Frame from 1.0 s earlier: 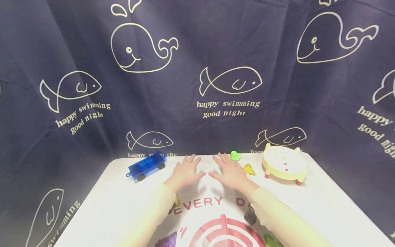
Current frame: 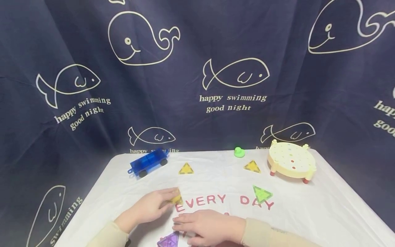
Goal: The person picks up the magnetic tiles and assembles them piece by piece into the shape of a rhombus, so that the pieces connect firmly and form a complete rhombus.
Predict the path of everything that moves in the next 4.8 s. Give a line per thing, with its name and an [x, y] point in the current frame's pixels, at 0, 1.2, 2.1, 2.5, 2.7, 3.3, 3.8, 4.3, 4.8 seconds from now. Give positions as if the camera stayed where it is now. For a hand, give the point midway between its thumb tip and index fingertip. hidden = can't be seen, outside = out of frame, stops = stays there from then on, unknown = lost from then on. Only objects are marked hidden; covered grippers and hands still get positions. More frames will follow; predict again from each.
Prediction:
purple triangular magnetic tile: [170, 240] [191, 228] [220, 195] stops
yellow triangular magnetic tile: [177, 196] [177, 196] [177, 196] [177, 196] [177, 196] [176, 197] [176, 196] [177, 195] [185, 192]
left hand: [179, 199] [179, 209] [180, 210] [180, 210] [180, 208] [180, 197] [183, 197] [182, 195] [185, 193]
right hand: [184, 236] [204, 232] [229, 204] [226, 205] [227, 200] [225, 195] stops

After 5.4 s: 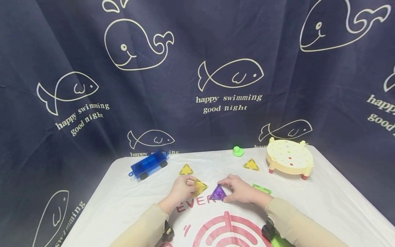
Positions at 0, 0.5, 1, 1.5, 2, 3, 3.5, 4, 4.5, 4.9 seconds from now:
purple triangular magnetic tile: [218, 193] [216, 193] [215, 193] [215, 193] [215, 193] [213, 192] [213, 191] stops
yellow triangular magnetic tile: [199, 187] [203, 186] [207, 186] [209, 184] [210, 184] [210, 183] [211, 182] [210, 181] stops
yellow triangular magnetic tile: [186, 170] [186, 170] [186, 170] [186, 170] [186, 170] [187, 170] [187, 170] [187, 172] [187, 185] [187, 192]
left hand: [200, 186] [205, 185] [207, 187] [211, 188] [214, 188] [189, 172] [190, 173] [191, 179] [191, 195] [191, 195]

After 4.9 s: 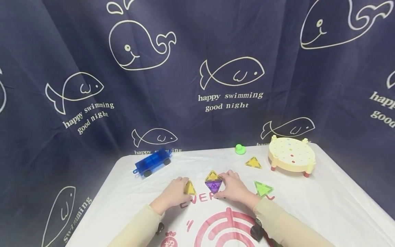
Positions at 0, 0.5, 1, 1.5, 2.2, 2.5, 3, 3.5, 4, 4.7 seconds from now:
yellow triangular magnetic tile: [189, 189] [190, 187] [194, 188] [198, 188] [201, 185] [205, 187] [208, 188] [209, 188] [208, 187] [207, 183]
left hand: [194, 191] [193, 189] [194, 189] [198, 190] [206, 188] [209, 188] [211, 187] [213, 186] [212, 181] [215, 186]

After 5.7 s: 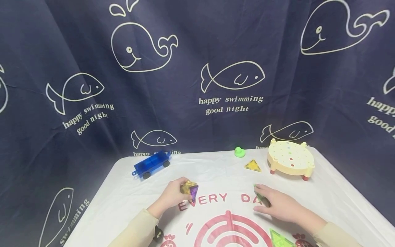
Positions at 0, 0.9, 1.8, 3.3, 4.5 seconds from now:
green triangular magnetic tile: [260, 193] [240, 190] [230, 188] stops
left hand: [195, 192] [194, 191] [179, 205] [235, 205] [237, 207]
right hand: [257, 200] [241, 200] [236, 192] [276, 232] [276, 240]

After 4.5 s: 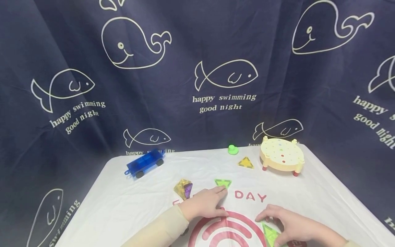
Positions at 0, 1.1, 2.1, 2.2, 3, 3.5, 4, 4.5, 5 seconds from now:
green triangular magnetic tile: [270, 235] [253, 202] [241, 176] [238, 175] [224, 176] stops
right hand: [270, 234] [254, 204] [246, 175] [244, 174] [230, 175] [230, 177] [231, 178] [240, 170] [244, 171]

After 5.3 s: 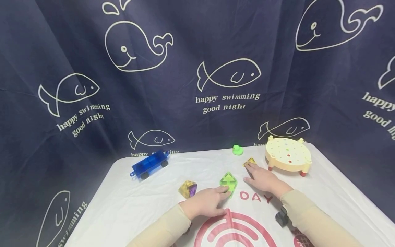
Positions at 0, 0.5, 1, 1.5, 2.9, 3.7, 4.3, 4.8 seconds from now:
yellow triangular magnetic tile: [249, 163] [250, 172] [250, 182] [249, 184] [245, 186] [240, 186] [235, 185] [232, 186]
right hand: [249, 173] [249, 185] [249, 197] [250, 195] [253, 181] [248, 185] [241, 181] [238, 181]

